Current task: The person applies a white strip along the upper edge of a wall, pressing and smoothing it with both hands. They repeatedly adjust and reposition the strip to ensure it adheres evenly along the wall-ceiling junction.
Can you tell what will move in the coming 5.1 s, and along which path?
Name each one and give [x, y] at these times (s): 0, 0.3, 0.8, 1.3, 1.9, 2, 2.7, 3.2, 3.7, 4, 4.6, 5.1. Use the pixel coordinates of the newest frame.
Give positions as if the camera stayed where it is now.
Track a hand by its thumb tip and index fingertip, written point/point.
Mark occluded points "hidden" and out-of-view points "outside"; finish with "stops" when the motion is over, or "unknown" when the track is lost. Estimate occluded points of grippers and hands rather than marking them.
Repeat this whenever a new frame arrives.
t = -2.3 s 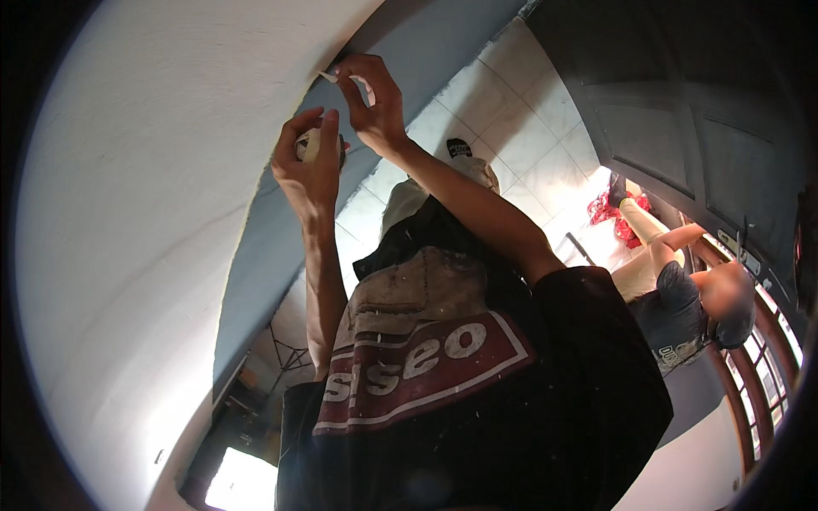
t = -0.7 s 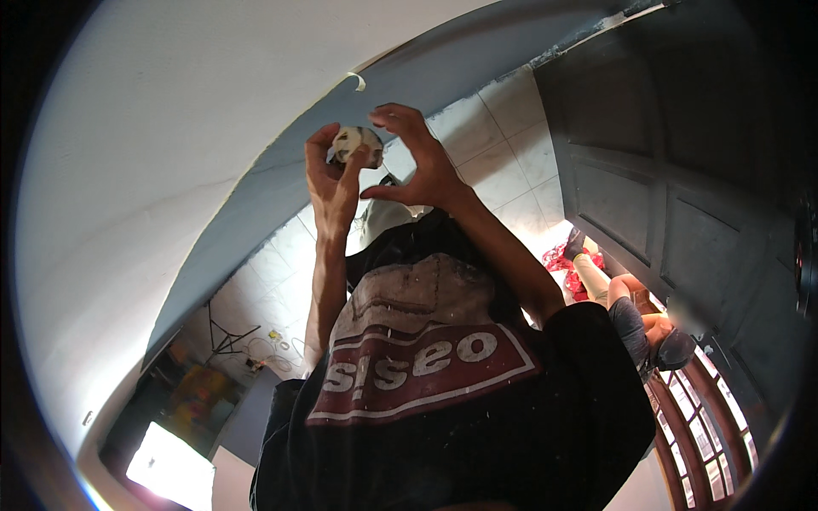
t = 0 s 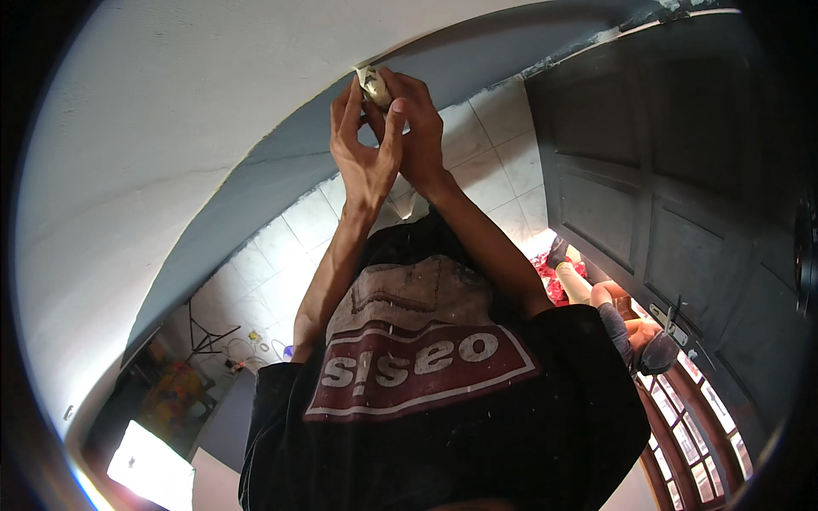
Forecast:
wad of cream masking tape: [374, 87] [362, 93] [368, 91] [369, 97] [371, 105] [369, 109] [355, 114] [358, 111] [367, 108] [375, 103] [371, 109] [364, 119]
left hand: [401, 102]/[365, 81] [388, 99]/[362, 96] [386, 95]/[357, 89] [387, 98]/[359, 89] [385, 108]/[365, 96] [382, 109]/[363, 96] [366, 114]/[347, 105] [371, 107]/[348, 99] [393, 116]/[354, 95] [401, 108]/[360, 93] [399, 111]/[356, 101] [390, 122]/[351, 111]
right hand: [370, 112]/[387, 70] [377, 128]/[387, 79] [356, 108]/[362, 117] [347, 90]/[349, 98] [344, 91]/[356, 106] [348, 92]/[355, 104] [368, 90]/[352, 92] [374, 99]/[359, 90] [376, 90]/[363, 91] [363, 86]/[349, 88] [362, 88]/[341, 85] [339, 98]/[335, 93]

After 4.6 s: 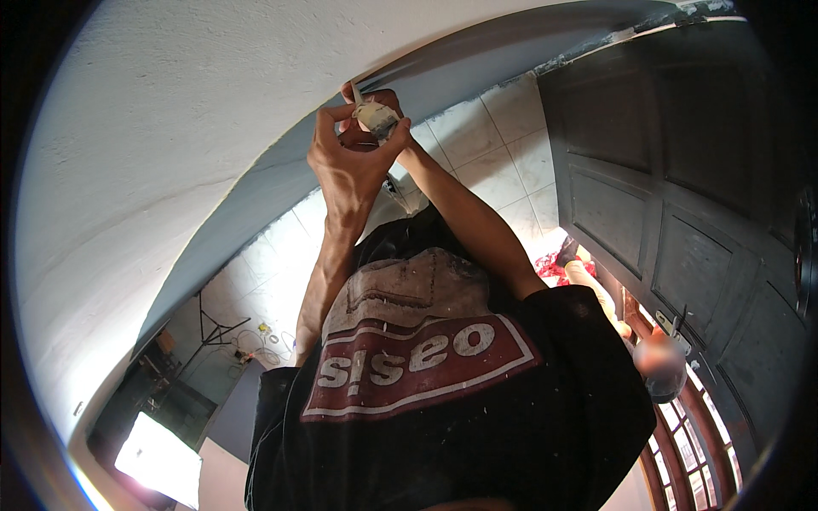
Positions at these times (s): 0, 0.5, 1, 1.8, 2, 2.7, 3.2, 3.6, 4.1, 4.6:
wad of cream masking tape: [376, 120] [369, 131] [366, 136] [352, 162] [348, 165] [330, 189] [321, 200] [315, 206] [311, 214] [305, 224]
left hand: [406, 126]/[360, 115] [396, 137]/[354, 125] [391, 143]/[350, 129] [374, 174]/[336, 157] [369, 179]/[332, 162] [349, 206]/[315, 188] [337, 216]/[307, 195] [331, 223]/[303, 204] [326, 230]/[298, 213] [318, 238]/[294, 221]
right hand: [366, 96]/[344, 92] [342, 106]/[339, 101] [341, 100]/[338, 97] [332, 93]/[336, 122] [330, 94]/[334, 122] [319, 102]/[326, 139] [313, 107]/[321, 142] [311, 109]/[318, 144] stops

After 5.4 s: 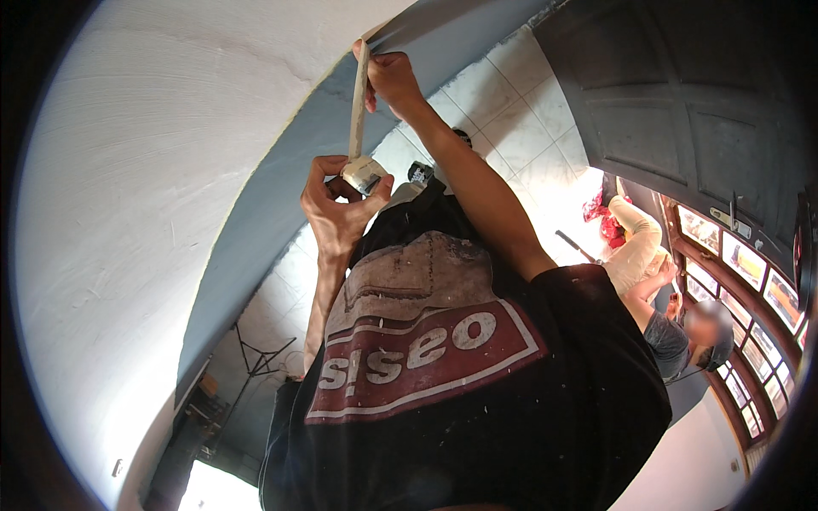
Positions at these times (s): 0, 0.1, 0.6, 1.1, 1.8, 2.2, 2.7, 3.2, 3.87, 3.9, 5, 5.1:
wad of cream masking tape: [364, 175] [361, 179] [355, 195] [350, 207] [346, 218] [347, 223] [354, 215] [357, 210] [360, 209] [360, 209] [365, 191] [365, 190]
left hand: [386, 179]/[352, 167] [384, 182]/[350, 171] [378, 196]/[343, 188] [372, 208]/[338, 201] [367, 216]/[335, 208] [368, 230]/[329, 215] [373, 248]/[323, 228] [378, 250]/[328, 226] [382, 249]/[331, 227] [382, 249]/[331, 227] [388, 240]/[334, 216] [387, 240]/[334, 215]
right hand: [352, 51]/[353, 79] [351, 52]/[356, 84] [344, 56]/[355, 95] [338, 62]/[351, 102] [331, 68]/[346, 108] [323, 85]/[318, 99] [313, 85]/[298, 91] [308, 91]/[295, 93] [308, 99]/[296, 100] [308, 99]/[296, 100] [327, 87]/[308, 93] [328, 89]/[311, 94]

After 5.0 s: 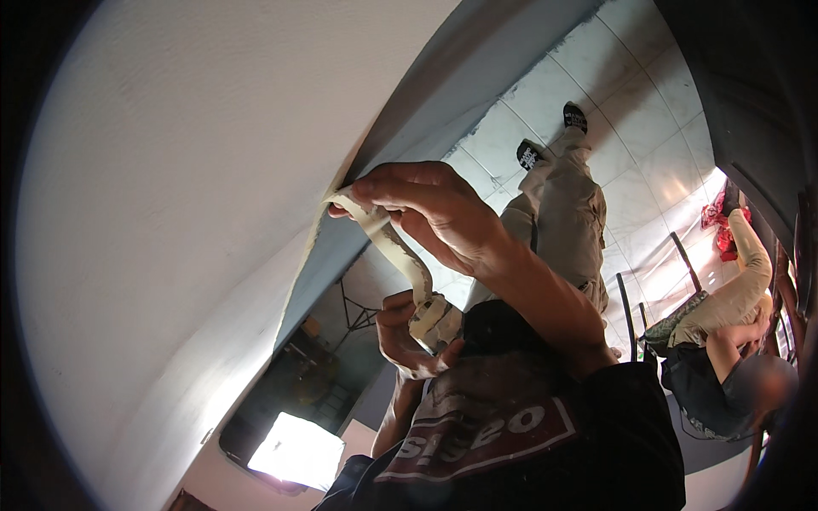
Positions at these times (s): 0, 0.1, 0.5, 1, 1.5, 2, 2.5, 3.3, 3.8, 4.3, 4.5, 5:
right hand: [365, 189]/[344, 193] [368, 192]/[348, 196] [371, 200]/[352, 205] [376, 209]/[358, 212] [373, 218]/[357, 220] [370, 223]/[356, 228] [372, 219]/[365, 230] [373, 220]/[371, 234] [374, 230]/[373, 240] [370, 240]/[371, 244] [371, 239]/[372, 245] [381, 221]/[381, 237]

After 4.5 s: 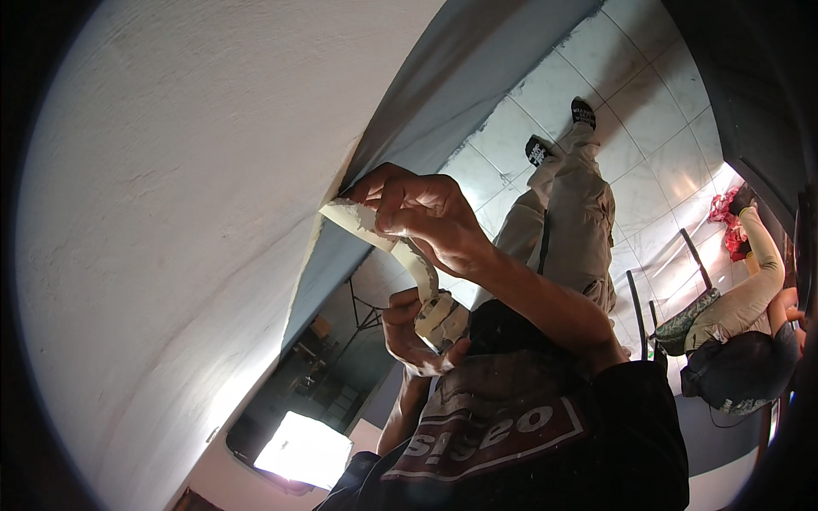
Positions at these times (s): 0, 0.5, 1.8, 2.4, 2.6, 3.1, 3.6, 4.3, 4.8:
wad of cream masking tape: [441, 321] [441, 325] [384, 286] [384, 254] [384, 256] [381, 254] [379, 251] [373, 255] [378, 273]
left hand: [467, 347]/[416, 304] [466, 345]/[417, 304] [377, 263]/[365, 232] [373, 218]/[376, 214] [373, 223]/[375, 216] [368, 221]/[371, 219] [367, 220]/[370, 220] [382, 223]/[378, 221] [390, 238]/[384, 235]
right hand: [377, 225]/[379, 231] [388, 207]/[389, 223] [386, 223]/[379, 201] [390, 178]/[385, 141] [388, 174]/[389, 107] [402, 175]/[362, 118] [414, 177]/[363, 128] [353, 182]/[348, 185] [353, 200]/[346, 206]

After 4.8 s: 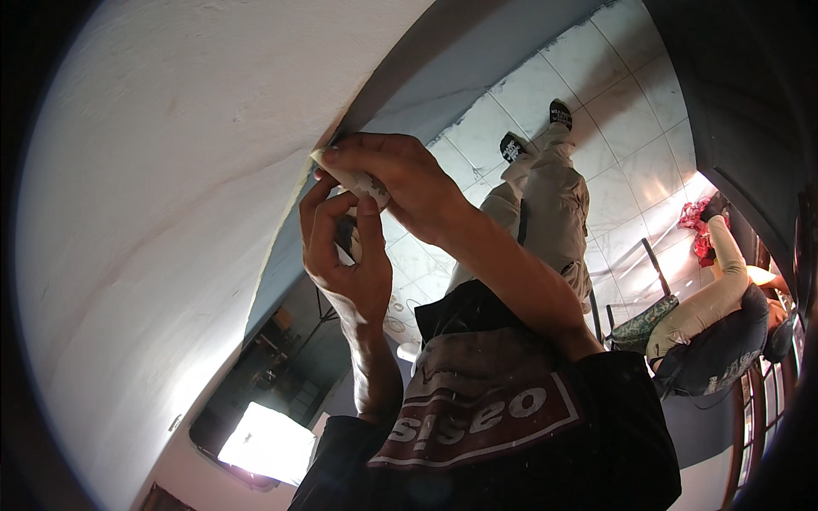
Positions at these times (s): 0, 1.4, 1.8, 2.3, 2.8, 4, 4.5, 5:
wad of cream masking tape: [350, 234] [354, 245] [370, 264] [399, 304] [373, 308] [385, 290] [362, 298] [381, 281]
left hand: [366, 198]/[359, 195] [369, 211]/[364, 209] [385, 237]/[378, 238] [385, 310]/[408, 270] [348, 290]/[364, 228] [326, 295]/[378, 221] [303, 308]/[358, 281] [381, 288]/[368, 245]
right hand: [333, 156]/[322, 166] [339, 171]/[336, 164] [357, 199]/[355, 198] [467, 206]/[460, 209] [428, 371]/[420, 369] [407, 309]/[374, 291] [428, 339]/[424, 329] [430, 253]/[422, 244]

